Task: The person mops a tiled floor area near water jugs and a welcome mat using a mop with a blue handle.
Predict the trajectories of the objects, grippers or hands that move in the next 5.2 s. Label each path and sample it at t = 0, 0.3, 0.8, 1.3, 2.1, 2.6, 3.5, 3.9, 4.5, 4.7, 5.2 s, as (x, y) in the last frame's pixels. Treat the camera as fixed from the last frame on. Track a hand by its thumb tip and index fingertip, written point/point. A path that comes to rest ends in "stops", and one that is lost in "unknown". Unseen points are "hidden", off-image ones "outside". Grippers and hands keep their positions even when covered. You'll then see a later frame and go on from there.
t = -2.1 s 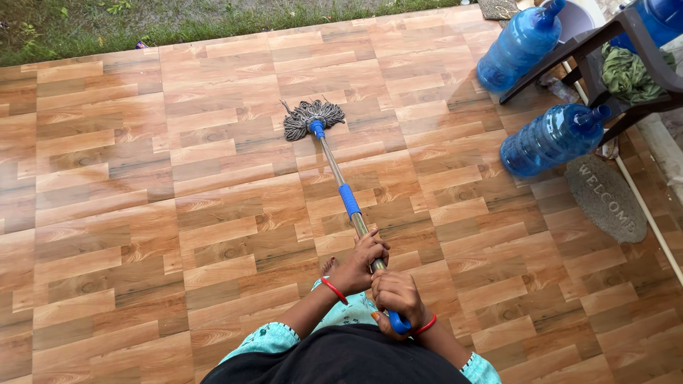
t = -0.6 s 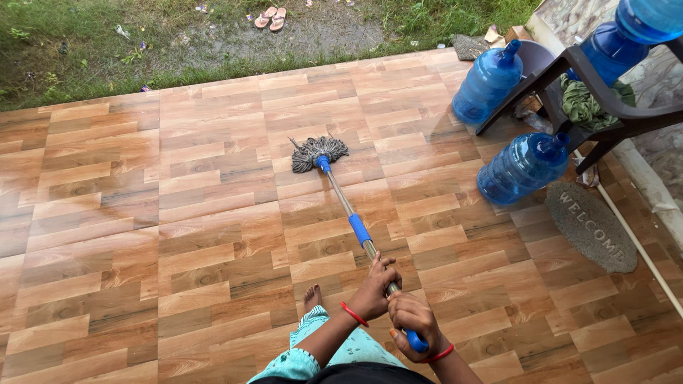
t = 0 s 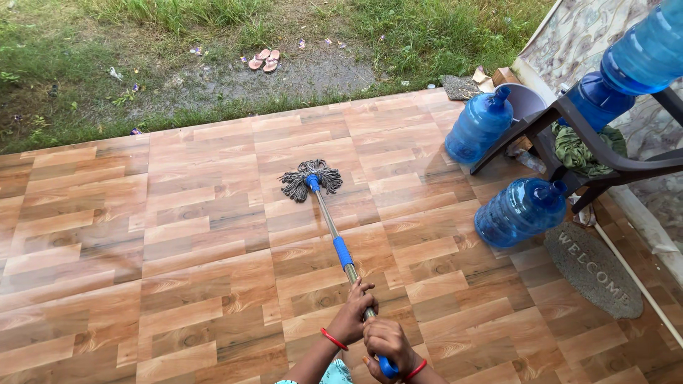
string mop with blue and steel handle: (341, 251) (332, 222) (381, 271) (400, 276) (369, 219) (438, 275) (376, 203) (390, 225) (463, 280) (443, 260) (388, 197)
left hand: (379, 320)/(372, 310) (360, 287)/(354, 278) (418, 336)/(414, 325) (442, 343)/(436, 331) (400, 279)/(395, 271) (485, 347)/(477, 332) (400, 259)/(396, 253) (407, 283)/(406, 276) (511, 355)/(503, 343) (492, 338)/(482, 328) (404, 253)/(403, 246)
right hand: (368, 361)/(376, 353) (349, 319)/(353, 310) outside outside (404, 308)/(409, 300) outside (399, 283)/(407, 277) (412, 316)/(420, 309) outside (509, 382)/(517, 376) (406, 277)/(410, 270)

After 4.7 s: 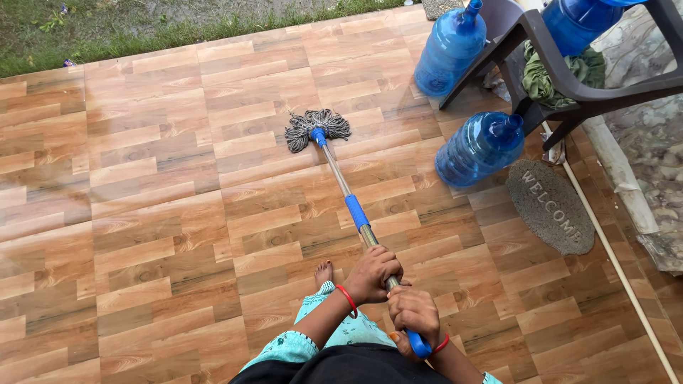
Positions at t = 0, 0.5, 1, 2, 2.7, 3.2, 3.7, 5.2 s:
string mop with blue and steel handle: (355, 210) (314, 141) (347, 186) (329, 139) (369, 194) (398, 201) (362, 153) (445, 184)
left hand: (405, 287)/(395, 277) (336, 201)/(335, 194) (356, 255)/(359, 245) (358, 203)/(351, 198) (415, 253)/(410, 247) (466, 265)/(462, 256) (423, 202)/(416, 199) (518, 251)/(515, 242)
right hand: (391, 334)/(403, 328) (321, 228)/(324, 221) (349, 297)/(355, 289) (340, 228)/(345, 221) (411, 298)/(421, 292) (478, 303)/(485, 299) (417, 229)/(426, 225) (552, 276)/(555, 274)

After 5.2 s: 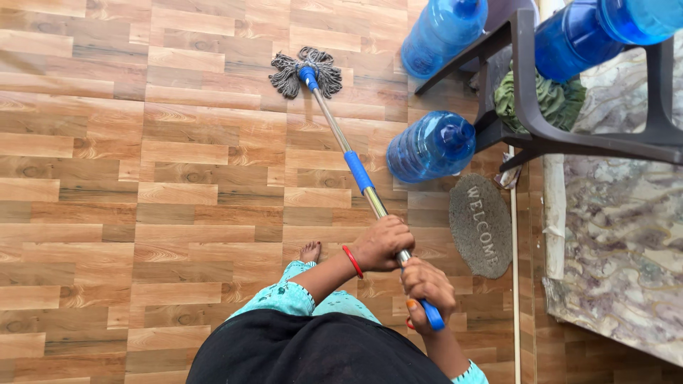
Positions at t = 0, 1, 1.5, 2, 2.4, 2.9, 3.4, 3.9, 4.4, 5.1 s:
string mop with blue and steel handle: (357, 171) (386, 225) (374, 209) (320, 173) (342, 221) (345, 266) (303, 219) (280, 205) (300, 279) (224, 233)
left hand: (407, 258)/(406, 249) (434, 308)/(432, 296) (429, 296)/(427, 286) (370, 251)/(371, 238) (399, 299)/(397, 285) (423, 355)/(417, 341) (372, 303)/(370, 290) (350, 276)/(344, 263) (378, 357)/(375, 344) (305, 313)/(302, 302)
right hand: (409, 298)/(415, 295) (453, 369)/(455, 360) (439, 355)/(443, 347) (354, 291)/(362, 289) (394, 354)/(403, 350) outside (368, 361)/(374, 350) (329, 333)/(336, 330) outside outside/(290, 376)

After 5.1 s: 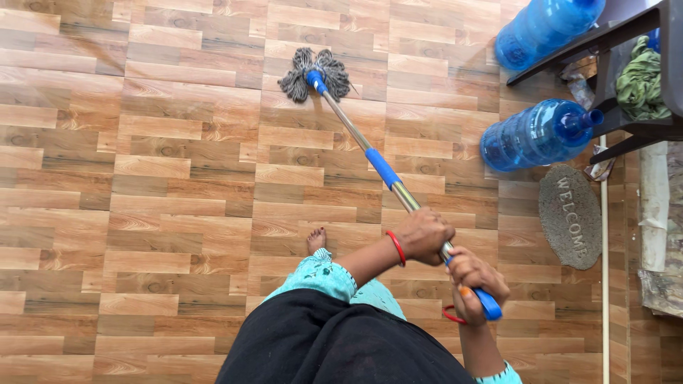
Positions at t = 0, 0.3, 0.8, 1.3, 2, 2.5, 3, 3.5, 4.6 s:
string mop with blue and steel handle: (381, 167) (350, 131) (368, 199) (366, 226) (295, 129) (319, 191) (327, 234) (271, 154) (322, 282)
left hand: (443, 251)/(439, 241) (402, 213)/(397, 201) (434, 278)/(430, 265) (440, 310)/(434, 298) (352, 199)/(349, 189) (390, 262)/(384, 248) (412, 309)/(403, 298) (331, 236)/(324, 225) outside
right hand: (465, 291)/(464, 287) (401, 237)/(407, 237) (451, 331)/(451, 323) (471, 376)/(466, 362) (341, 224)/(348, 223) (386, 308)/(391, 301) outside/(431, 378) (317, 289)/(320, 274) outside

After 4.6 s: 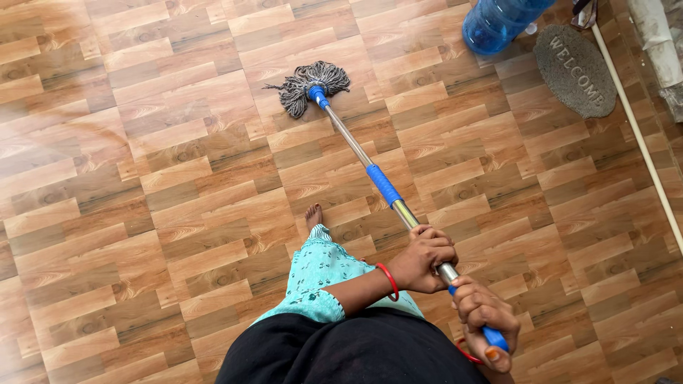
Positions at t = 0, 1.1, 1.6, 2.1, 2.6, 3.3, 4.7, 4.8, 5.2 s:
string mop with blue and steel handle: (382, 185) (401, 188) (446, 231) (411, 127) (419, 113) (498, 210) (627, 203) (635, 217) (611, 167)
left hand: (452, 279)/(449, 267) (445, 253)/(441, 243) (503, 328)/(502, 311) (452, 211)/(452, 196) (459, 185)/(460, 176) (567, 310)/(568, 295) outside outside (649, 267)/(655, 254)
right hand: (495, 349)/(472, 327) (473, 324)/(465, 305) outside/(542, 383) (490, 243)/(459, 226) (490, 216)/(481, 211) (656, 382)/(610, 361) outside outside outside

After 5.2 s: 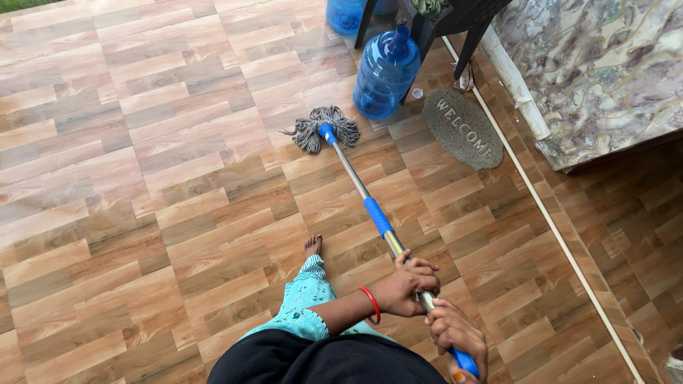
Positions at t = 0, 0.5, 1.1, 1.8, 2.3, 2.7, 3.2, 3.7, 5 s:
string mop with blue and steel handle: (377, 215) (332, 124) (320, 89) (388, 239) (373, 232) (338, 174) (365, 224) (364, 219) (329, 116)
left hand: (429, 310)/(432, 296) (377, 201)/(380, 194) (350, 160)/(350, 155) (437, 313)/(436, 301) (420, 319)/(421, 308) (368, 249)/(371, 239) (413, 301)/(412, 288) (425, 300)/(421, 288) (384, 177)/(381, 166)
right hand: (457, 362)/(445, 348) (379, 219)/(379, 218) (335, 169)/(342, 168) outside/(452, 365) (448, 383)/(435, 362) (368, 282)/(366, 275) (441, 364)/(427, 343) (473, 358)/(450, 337) (407, 184)/(395, 185)

